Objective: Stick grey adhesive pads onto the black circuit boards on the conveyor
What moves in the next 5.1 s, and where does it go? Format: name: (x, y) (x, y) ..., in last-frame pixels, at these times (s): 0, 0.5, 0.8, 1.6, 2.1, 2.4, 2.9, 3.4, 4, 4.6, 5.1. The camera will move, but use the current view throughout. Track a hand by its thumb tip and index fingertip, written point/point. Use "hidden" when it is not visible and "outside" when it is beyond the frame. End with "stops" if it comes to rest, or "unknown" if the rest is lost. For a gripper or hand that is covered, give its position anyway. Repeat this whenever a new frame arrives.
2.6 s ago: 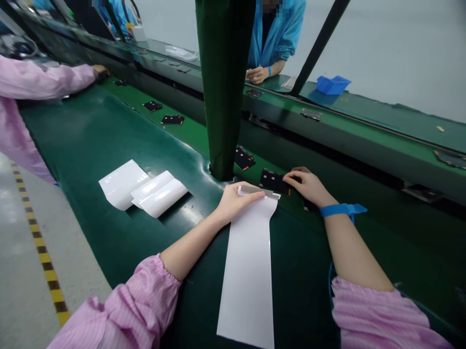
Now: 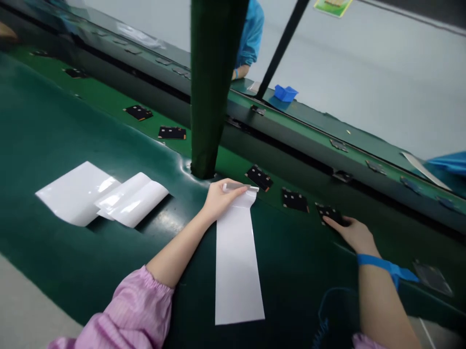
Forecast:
white backing sheet with grey pads: (237, 254) (239, 254) (240, 254) (238, 256) (238, 257) (234, 260) (232, 259) (229, 250) (226, 249) (227, 245) (236, 241)
black circuit board: (331, 214) (354, 226) (401, 259) (401, 259) (401, 259) (401, 259) hidden hidden hidden hidden hidden
black circuit board: (295, 201) (295, 201) (311, 206) (359, 243) (359, 243) (359, 243) (359, 243) hidden hidden hidden hidden
black circuit board: (259, 177) (259, 177) (259, 177) (300, 192) (321, 208) (321, 208) (321, 208) (321, 208) (321, 208) (321, 208) hidden
black circuit board: (173, 133) (173, 133) (173, 133) (173, 133) (173, 133) (173, 133) (173, 133) (173, 133) (233, 159) (277, 154) hidden
left hand: (248, 187)/(246, 187) (248, 188)/(244, 187) (248, 189)/(244, 187) (248, 189)/(244, 187) (248, 189)/(245, 188) (251, 192)/(248, 191) (250, 189)/(248, 189) (255, 198)/(252, 197) (256, 199)/(254, 198) (254, 192)/(247, 193) (249, 185)/(239, 190)
right hand: (322, 215)/(334, 216) (326, 211)/(331, 221) (306, 205)/(319, 207) (308, 187)/(316, 187) (269, 183)/(266, 184) (251, 190)/(252, 193) (256, 173)/(257, 177) (228, 155)/(230, 159) (235, 160)/(236, 162) (257, 159)/(259, 153) (250, 174)/(248, 178)

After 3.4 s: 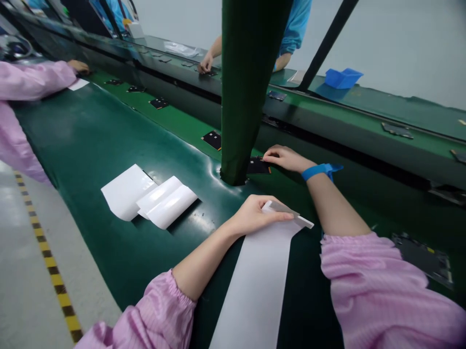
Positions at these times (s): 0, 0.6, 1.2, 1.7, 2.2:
white backing sheet with grey pads: (258, 276) (255, 275) (256, 270) (267, 268) (268, 267)
black circuit board: (258, 166) (267, 170) (316, 174) hidden hidden
left hand: (295, 217)/(292, 214) (297, 219)/(294, 216) (294, 209)/(284, 208) (288, 199)/(274, 203) (285, 196)/(271, 203)
right hand: (261, 159)/(263, 164) (269, 165)/(271, 166) (299, 166)/(302, 158) (290, 186)/(286, 189) (287, 197)/(288, 201)

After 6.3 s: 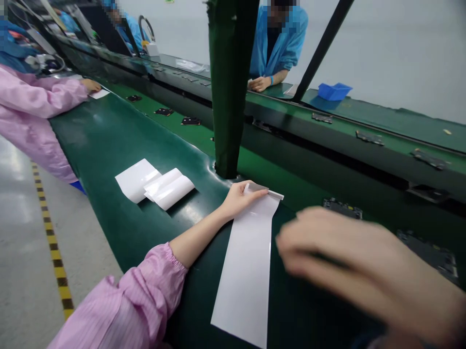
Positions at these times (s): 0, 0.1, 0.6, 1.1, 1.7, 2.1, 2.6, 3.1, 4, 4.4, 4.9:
white backing sheet with grey pads: (246, 264) (246, 260) (247, 258) (248, 253) (241, 254) (237, 244) (235, 244) (236, 247) (239, 244) (252, 239) (241, 241)
black circuit board: hidden hidden (242, 154) (242, 154) (242, 154) (242, 154) (242, 154) (255, 162) (290, 185) (324, 196) (324, 196)

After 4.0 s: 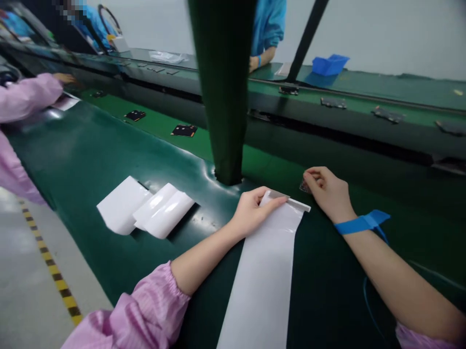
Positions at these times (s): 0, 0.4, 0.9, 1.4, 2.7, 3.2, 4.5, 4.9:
white backing sheet with grey pads: (262, 273) (277, 266) (263, 270) (260, 268) (255, 270) (261, 284) (263, 284) (257, 279)
black circuit board: (307, 184) (359, 197) stops
black circuit board: (189, 132) (189, 132) (189, 132) (189, 132) (270, 159) (293, 167) (451, 244) (451, 244)
left hand: (287, 199)/(281, 204) (287, 199)/(277, 204) (288, 198)/(281, 204) (285, 196)/(284, 201) (287, 199)/(285, 208) (285, 197)/(277, 206) (279, 191)/(271, 201) (279, 193)/(274, 205)
right hand: (301, 173)/(303, 174) (301, 178)/(295, 183) (289, 197)/(290, 201) (287, 193)/(291, 200) (278, 154)/(281, 155) (298, 168)/(309, 160) (284, 178)/(286, 184) (264, 159)/(267, 162)

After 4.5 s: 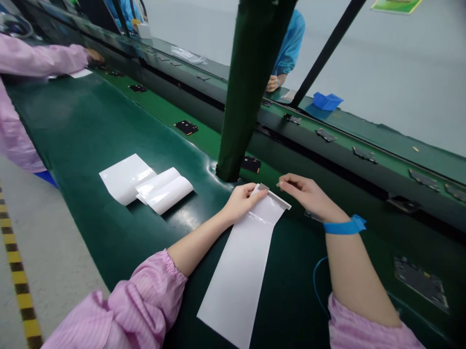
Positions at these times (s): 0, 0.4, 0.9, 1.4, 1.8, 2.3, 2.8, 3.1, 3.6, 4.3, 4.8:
black circuit board: (250, 164) (250, 164) (250, 164) (272, 174) (296, 196) (311, 209) stops
black circuit board: (186, 127) (186, 127) (186, 127) (186, 127) (186, 127) (186, 127) (186, 127) (186, 127) (186, 127) (186, 127) (243, 171)
right hand: (275, 182)/(275, 188) (260, 165)/(263, 169) (266, 171)/(269, 171) (278, 181)/(286, 177) (284, 178)/(289, 175) (270, 188)/(269, 193) (265, 186)/(266, 193) (268, 184)/(268, 191) (246, 160)/(246, 165) (246, 164)/(246, 168) (254, 170)/(257, 167)

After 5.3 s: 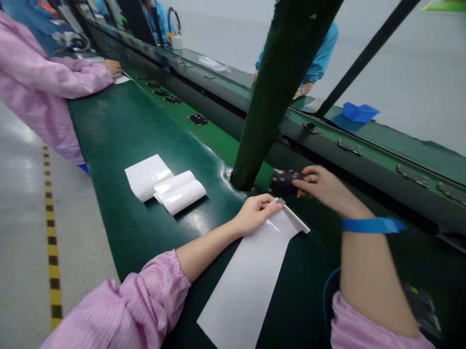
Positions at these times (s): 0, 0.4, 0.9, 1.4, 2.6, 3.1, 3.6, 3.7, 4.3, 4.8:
black circuit board: (285, 181) (361, 256) stops
right hand: (292, 182)/(299, 176) (289, 191)/(293, 186) (285, 196)/(284, 201) (278, 198)/(283, 205) (308, 183)/(309, 185) (306, 183)/(305, 184) (305, 183)/(302, 184) (304, 184)/(302, 184) (310, 184)/(303, 184) (294, 179)/(293, 183)

